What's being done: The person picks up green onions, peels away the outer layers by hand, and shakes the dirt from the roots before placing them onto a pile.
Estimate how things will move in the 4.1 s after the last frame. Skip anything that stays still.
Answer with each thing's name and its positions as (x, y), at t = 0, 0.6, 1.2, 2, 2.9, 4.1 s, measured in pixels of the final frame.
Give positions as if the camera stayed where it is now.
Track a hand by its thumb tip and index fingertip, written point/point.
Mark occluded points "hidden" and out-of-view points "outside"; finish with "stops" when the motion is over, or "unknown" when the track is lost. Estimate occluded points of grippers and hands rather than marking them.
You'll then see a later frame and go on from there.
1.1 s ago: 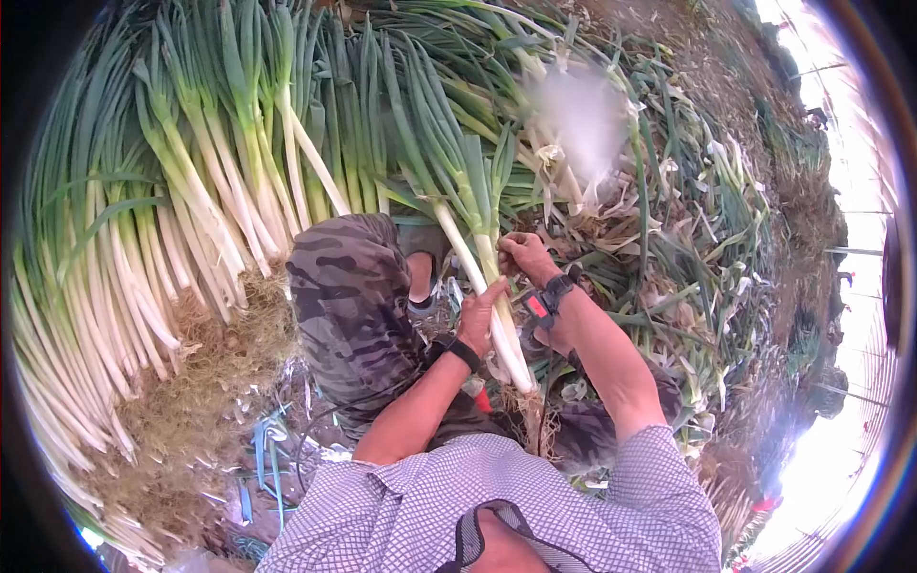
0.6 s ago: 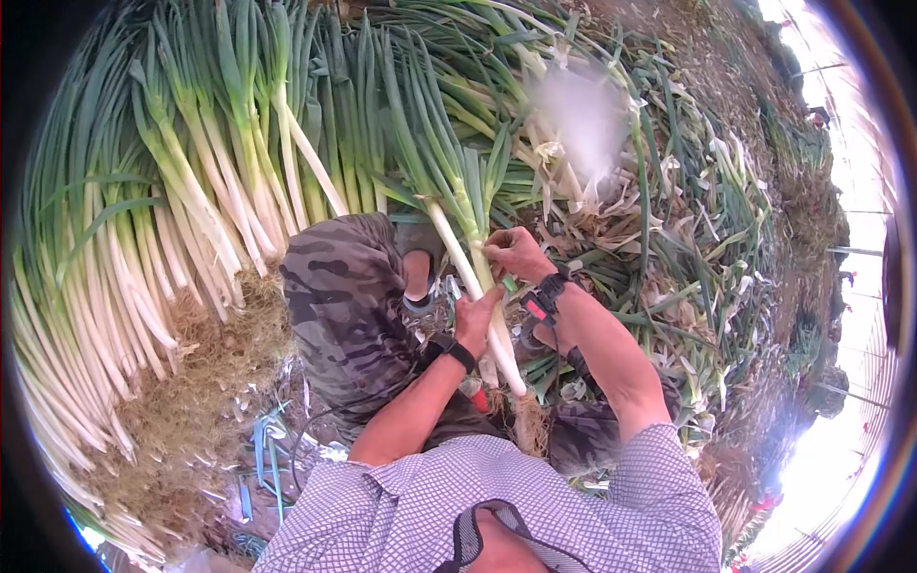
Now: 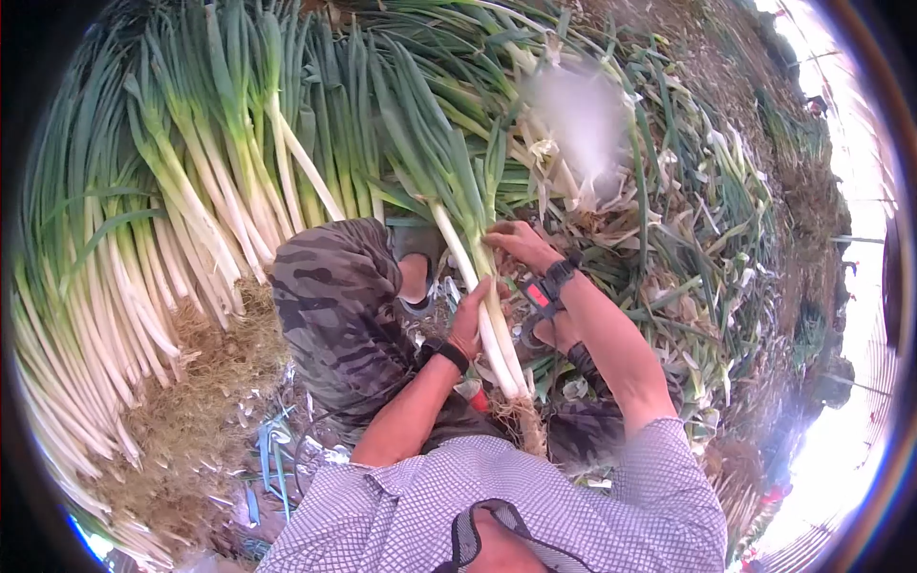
bunch of green onions: (470, 251) (475, 245) (480, 258) (491, 232) (459, 212) (490, 305)
left hand: (483, 277)/(500, 289) (491, 284)/(503, 299) (491, 273)/(509, 281) (502, 215)/(511, 234) (491, 233)/(484, 234) (487, 374)/(495, 374)
right hand: (488, 237)/(488, 245) (488, 222)/(486, 231) (510, 266)/(507, 258) (619, 457)/(638, 421) (563, 494)/(560, 482) (494, 311)/(480, 306)

